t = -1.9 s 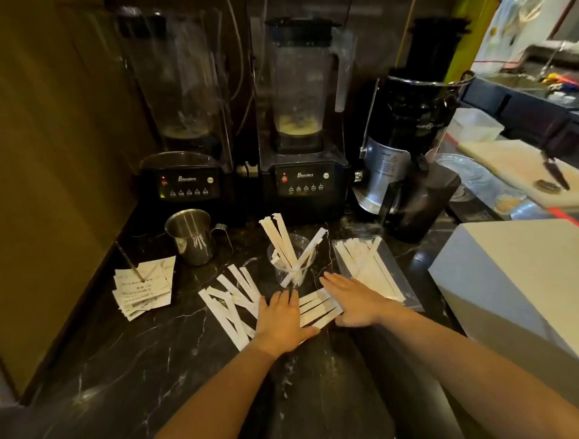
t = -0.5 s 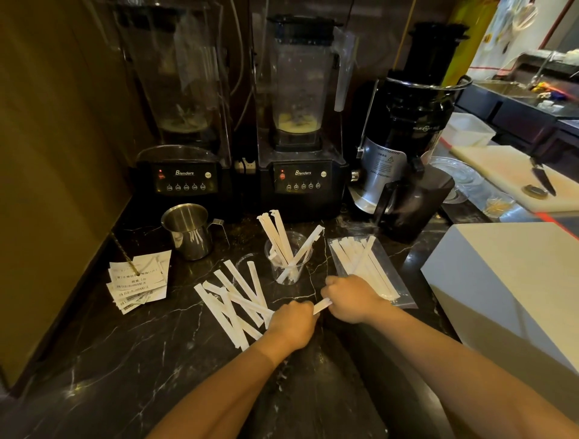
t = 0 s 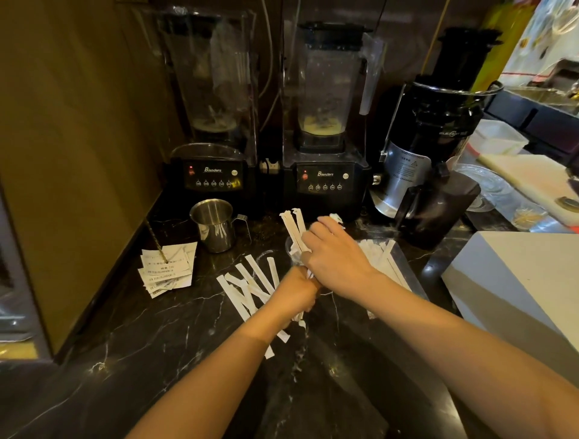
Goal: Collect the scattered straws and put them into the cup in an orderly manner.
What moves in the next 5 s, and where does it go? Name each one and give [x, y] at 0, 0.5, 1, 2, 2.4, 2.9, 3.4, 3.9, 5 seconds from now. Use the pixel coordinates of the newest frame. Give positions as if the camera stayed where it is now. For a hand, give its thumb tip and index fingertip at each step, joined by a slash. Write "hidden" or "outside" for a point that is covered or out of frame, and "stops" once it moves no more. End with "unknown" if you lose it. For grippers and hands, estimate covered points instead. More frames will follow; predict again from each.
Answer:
small bunch of paper-wrapped straws: [304, 275] [231, 273] [189, 295] [196, 309] [202, 302] [234, 262] [250, 258] [267, 256] [304, 288]
bunch of white paper-wrapped straws: [252, 291] [252, 291] [255, 302] [265, 303] [260, 297] [248, 258] [255, 258] [273, 255] [304, 288]
left hand: [321, 277]/[323, 284] [245, 250]/[240, 280] [203, 276]/[200, 308] [210, 289]/[204, 318] [219, 285]/[216, 311] [260, 264]/[261, 277] [270, 253]/[279, 255] [289, 267]/[297, 257] [319, 304]/[324, 281]
right hand: [306, 260]/[308, 263] [244, 238]/[240, 199] [239, 305]/[280, 275] [261, 301]/[264, 291] [254, 290]/[262, 287] [236, 249]/[234, 239] [253, 263]/[258, 249] [262, 270]/[270, 240] [288, 281]/[282, 276]

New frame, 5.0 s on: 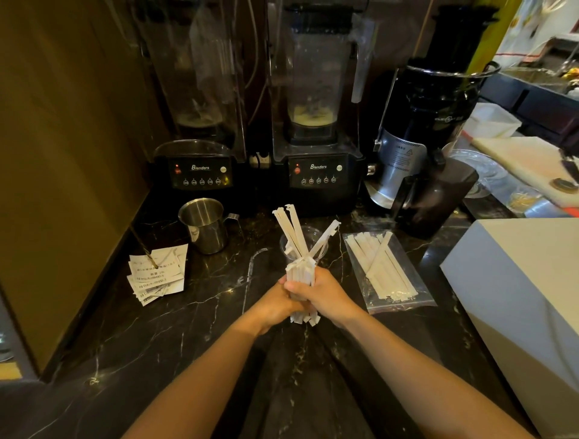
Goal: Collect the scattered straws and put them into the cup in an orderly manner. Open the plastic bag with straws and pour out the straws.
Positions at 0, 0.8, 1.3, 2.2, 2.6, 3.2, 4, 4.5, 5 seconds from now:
small bunch of paper-wrapped straws: [301, 288] [310, 186] [304, 223] [298, 235] [298, 235] [300, 238] [306, 234] stops
bunch of white paper-wrapped straws: [301, 288] [310, 186] [304, 223] [298, 235] [298, 235] [300, 238] [306, 234] stops
left hand: [318, 304]/[322, 280] [319, 204]/[320, 186] [311, 221]/[312, 212] [290, 207]/[291, 175] [299, 199]/[304, 177] [298, 216]/[305, 205] [410, 237]/[403, 203] [377, 286]/[356, 266] [376, 295]/[370, 263]
right hand: [284, 282]/[278, 277] [293, 174]/[289, 175] [298, 202]/[300, 185] [299, 228]/[301, 205] [298, 231]/[298, 206] [298, 228]/[305, 202] [404, 236]/[427, 218] [404, 281]/[425, 275] [401, 296]/[413, 288]

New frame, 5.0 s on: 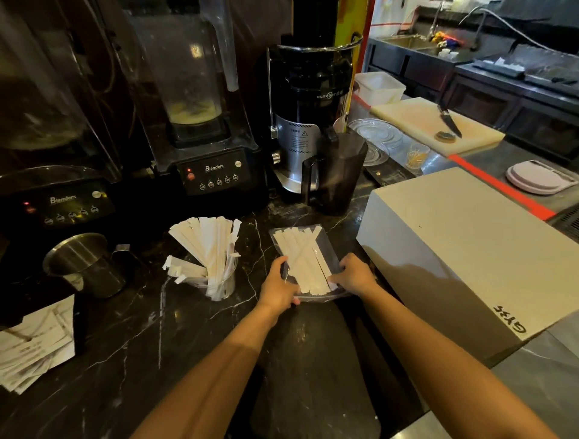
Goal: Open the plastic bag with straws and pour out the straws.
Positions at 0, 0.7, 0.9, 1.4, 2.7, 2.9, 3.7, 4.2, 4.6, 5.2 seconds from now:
clear plastic zip bag: [306, 262] [302, 268] [298, 286] [285, 323] [288, 333] [290, 335] [282, 319] [268, 317] [261, 319] [281, 309]
bundle of paper-wrapped straws: [304, 261] [299, 285] [290, 312] [275, 364] [279, 378] [280, 379] [273, 335] [258, 335] [246, 348] [253, 339]
left hand: [300, 288]/[289, 256] [292, 259]/[290, 252] [275, 253]/[279, 253] [284, 262]/[272, 249] [298, 293]/[308, 317] [305, 300]/[316, 319] [244, 290]/[242, 307] [219, 279]/[214, 300] [240, 282]/[225, 299] [278, 252]/[252, 248]
right hand: [326, 278]/[336, 267] [324, 254]/[324, 263] [322, 282]/[328, 296] [288, 328]/[300, 331] [295, 305]/[299, 325] [285, 308]/[295, 332] [311, 295]/[324, 318] [318, 305]/[328, 308] [292, 276]/[245, 324] [255, 295]/[237, 298]

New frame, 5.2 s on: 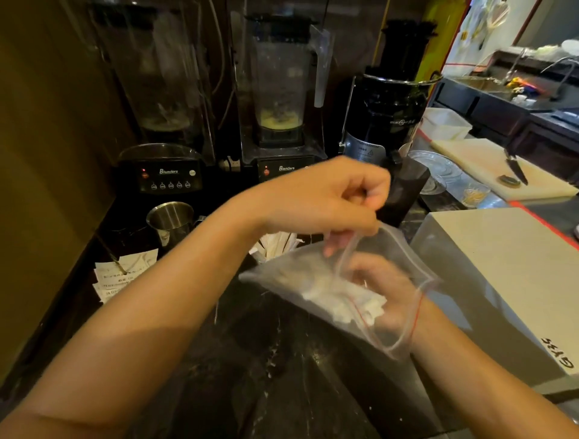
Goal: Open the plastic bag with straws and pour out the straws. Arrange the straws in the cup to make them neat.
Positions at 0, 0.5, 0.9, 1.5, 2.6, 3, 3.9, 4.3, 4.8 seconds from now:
clear plastic zip bag: [339, 288] [310, 187] [277, 160] [265, 171] [289, 100] [334, 73] [358, 238] [351, 260] [349, 256]
bundle of paper-wrapped straws: [330, 291] [313, 193] [285, 170] [276, 213] [285, 228] stops
left hand: [371, 223]/[360, 212] [264, 158]/[258, 174] [277, 169]/[285, 161] [264, 188]/[270, 171] [277, 107]/[289, 96] [306, 74]/[322, 61] [340, 264]/[324, 229] [333, 285]/[328, 269] [328, 273]/[327, 252]
right hand: [327, 266]/[315, 263] [322, 189]/[306, 182] [293, 167]/[283, 149] [283, 164]/[280, 148] [319, 90]/[308, 73] [361, 85]/[357, 76] [377, 253]/[375, 260] [374, 271]/[378, 265] [360, 261]/[361, 247]

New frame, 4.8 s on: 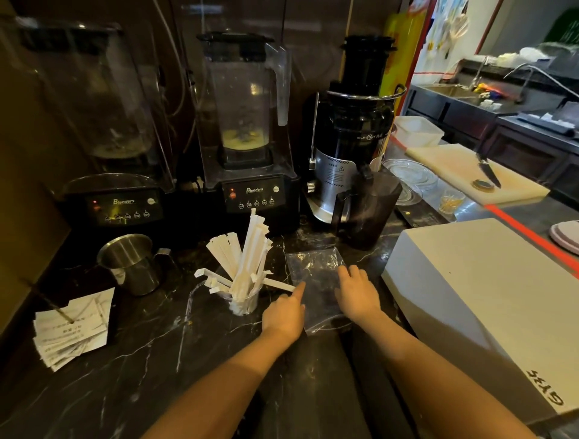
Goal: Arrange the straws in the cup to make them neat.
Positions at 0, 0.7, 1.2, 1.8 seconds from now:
single paper-wrapped straw: [274, 283] [272, 275] [259, 242] hidden
left hand: [303, 302]/[301, 277] [286, 284]/[277, 260] [288, 288]/[283, 258] [189, 251]/[181, 222]
right hand: [336, 285]/[337, 269] [295, 265]/[291, 263] [267, 231]/[272, 192] [239, 268]/[237, 266]

